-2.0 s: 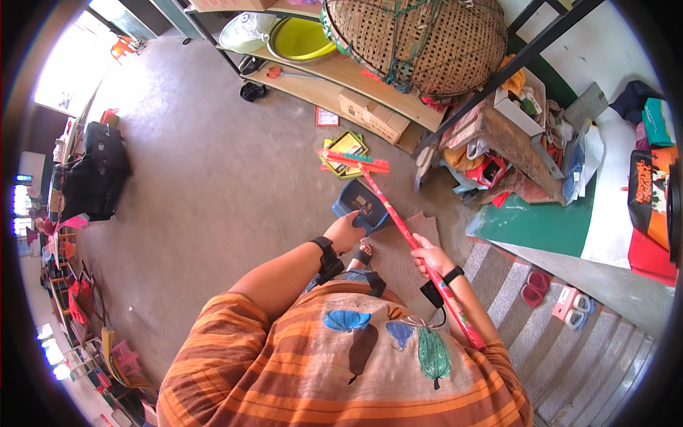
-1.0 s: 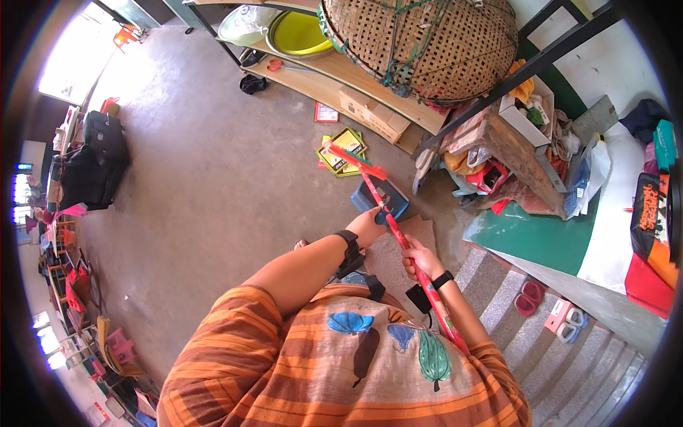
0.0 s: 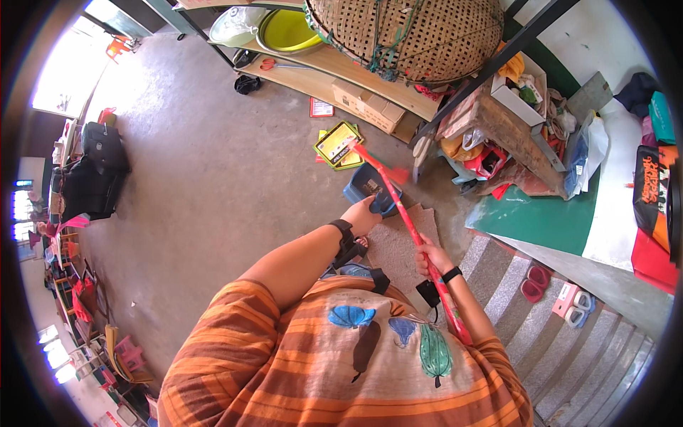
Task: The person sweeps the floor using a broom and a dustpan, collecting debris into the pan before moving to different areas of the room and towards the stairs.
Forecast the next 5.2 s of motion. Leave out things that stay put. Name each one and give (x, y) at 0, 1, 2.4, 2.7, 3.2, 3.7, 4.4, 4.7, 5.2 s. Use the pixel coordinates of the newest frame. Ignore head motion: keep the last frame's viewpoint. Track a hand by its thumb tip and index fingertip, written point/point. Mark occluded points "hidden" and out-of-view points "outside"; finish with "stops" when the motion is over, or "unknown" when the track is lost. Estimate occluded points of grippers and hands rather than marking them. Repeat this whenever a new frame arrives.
red broom: (404, 215) (394, 221) (321, 267) (329, 263) (328, 282) (312, 301) (301, 311) (297, 317) (317, 321)
blue dustpan: (371, 191) (358, 204) (297, 241) (287, 250) (291, 262) (301, 278) (269, 291) (262, 299) (270, 310)
left hand: (381, 220)/(376, 202) (351, 228)/(349, 207) (287, 259)/(292, 236) (277, 272)/(279, 251) (278, 283)/(280, 261) (279, 292)/(282, 277) (260, 313)/(262, 291) (256, 318)/(260, 297) (262, 332)/(268, 313)
right hand: (418, 248)/(417, 233) (415, 256)/(413, 239) (331, 306)/(336, 286) (327, 292)/(341, 273) (332, 312)/(342, 291) (329, 336)/(329, 314) (313, 353)/(322, 334) (302, 352)/(312, 335) (312, 343)/(327, 329)

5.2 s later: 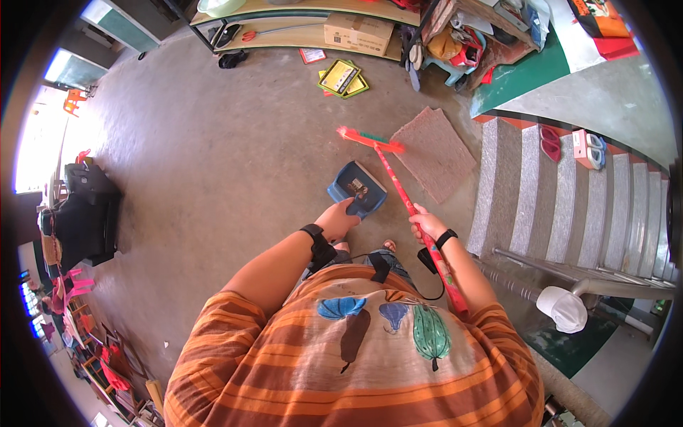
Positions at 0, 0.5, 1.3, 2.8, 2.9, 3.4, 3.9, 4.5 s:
red broom: (403, 196) (412, 222) (436, 248) (377, 245) (369, 255) (382, 279) (415, 307) (459, 290)
blue dustpan: (357, 189) (382, 201) (419, 234) (337, 254) (329, 254) (353, 259) (402, 273) (452, 286)
left hand: (357, 220)/(353, 201) (385, 233)/(380, 211) (413, 257)/(403, 237) (330, 273)/(323, 254) (328, 276)/(321, 255) (355, 287)/(349, 261) (389, 294)/(390, 273) (441, 306)/(441, 286)
right hand: (410, 220)/(414, 205) (424, 253)/(422, 236) (444, 276)/(442, 258) (393, 272)/(393, 252) (390, 281)/(390, 261) (397, 311)/(397, 289) (417, 336)/(418, 317) (450, 312)/(456, 297)

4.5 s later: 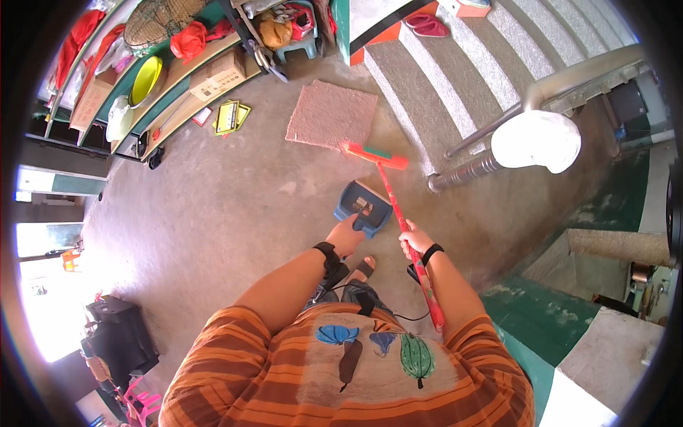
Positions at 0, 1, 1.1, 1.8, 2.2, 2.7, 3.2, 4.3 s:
red broom: (398, 210) (418, 234) (417, 237) (432, 247) (432, 254) (427, 262) (416, 266) (408, 264)
blue dustpan: (363, 208) (401, 207) (401, 207) (418, 215) (419, 220) (414, 224) (404, 232) (380, 240)
left hand: (361, 236)/(356, 216) (399, 237)/(397, 215) (399, 238)/(397, 216) (408, 244)/(405, 225) (409, 243)/(408, 224) (404, 246)/(403, 226) (382, 256)/(383, 237) (358, 266)/(361, 245)
right hand: (400, 239)/(406, 221) (424, 274)/(427, 258) (424, 280)/(427, 264) (436, 298)/(437, 281) (433, 301)/(436, 283) (430, 307)/(432, 290) (419, 311)/(422, 294) (412, 304)/(416, 283)

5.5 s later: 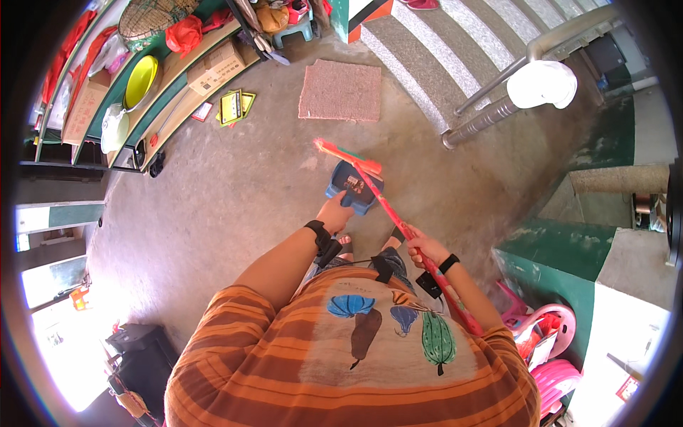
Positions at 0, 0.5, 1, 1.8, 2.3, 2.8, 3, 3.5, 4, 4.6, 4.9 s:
red broom: (390, 211) (388, 229) (405, 242) (458, 268) (494, 252) (525, 209) (531, 190) (537, 171) (540, 155) (544, 134) (542, 125)
blue dustpan: (353, 188) (349, 198) (373, 214) (438, 241) (482, 226) (512, 183) (517, 173) (528, 159) (532, 151) (541, 141) (542, 146)
left hand: (351, 212)/(346, 194) (351, 223)/(347, 206) (370, 241)/(367, 218) (430, 249)/(428, 226) (470, 231)/(470, 213) (505, 189)/(500, 176) (512, 177)/(505, 166) (528, 171)/(519, 161) (535, 158)/(526, 151) (547, 152)/(534, 147) (551, 157)/(537, 152)
right hand: (409, 245)/(405, 226) (408, 264)/(406, 245) (413, 267)/(415, 248) (465, 300)/(462, 281) (495, 286)/(495, 269) (523, 237)/(524, 223) (531, 211)/(529, 199) (544, 190)/(537, 178) (551, 169)/(541, 159) (565, 147)/(553, 139) (561, 136)/(550, 128)

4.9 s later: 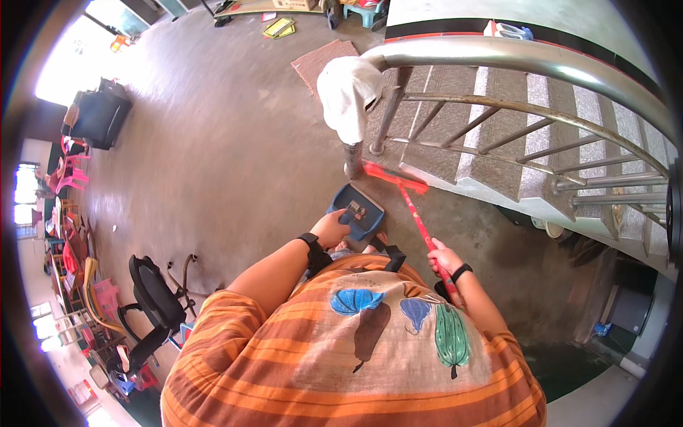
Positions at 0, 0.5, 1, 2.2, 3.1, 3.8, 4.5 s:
red broom: (417, 220) (407, 228) (408, 233) (405, 225) (413, 238) (393, 244) (408, 228)
blue dustpan: (356, 212) (341, 213) (339, 213) (334, 214) (336, 218) (334, 219) (345, 226)
left hand: (347, 230)/(346, 212) (343, 230)/(341, 210) (343, 237)/(342, 217) (337, 235)/(336, 217) (337, 238)/(338, 220) (338, 240)/(338, 219) (343, 247)/(341, 227)
right hand: (429, 255)/(433, 239) (420, 264)/(424, 246) (422, 268)/(426, 251) (419, 260)/(424, 243) (422, 269)/(427, 252) (410, 270)/(412, 254) (422, 243)/(420, 229)

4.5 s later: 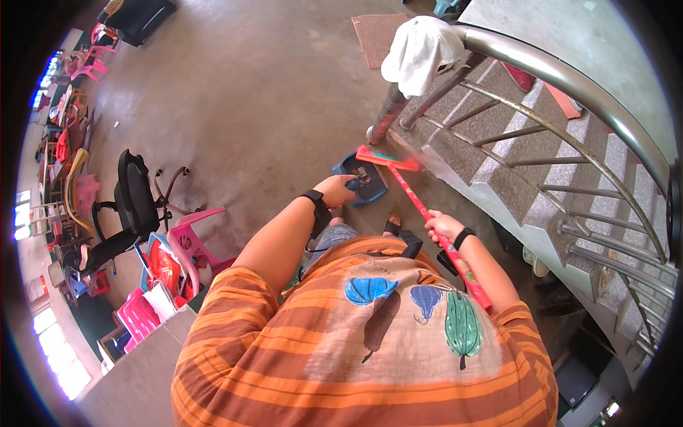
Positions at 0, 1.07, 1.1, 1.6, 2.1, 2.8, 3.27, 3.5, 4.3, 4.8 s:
red broom: (418, 205) (435, 185) (435, 184) (436, 160) (407, 130) (423, 154) (433, 167) (438, 180) (435, 222) (430, 234)
blue dustpan: (361, 178) (328, 146) (328, 143) (334, 99) (331, 67) (323, 105) (347, 150) (360, 180) (373, 236) (389, 233)
left hand: (352, 198)/(355, 178) (318, 163)/(317, 148) (317, 161)/(317, 146) (321, 110)/(322, 102) (319, 84)/(319, 76) (320, 125)/(319, 114) (356, 177)/(347, 160) (364, 208)/(356, 190) (384, 258)/(374, 236) (397, 255)/(388, 233)
right hand: (427, 224)/(428, 210) (452, 202)/(456, 202) (451, 201)/(455, 201) (451, 166)/(456, 171) (462, 131)/(458, 132) (432, 162)/(437, 163) (439, 171)/(444, 174) (443, 186)/(447, 189) (442, 239)/(442, 221) (448, 259)/(443, 236)

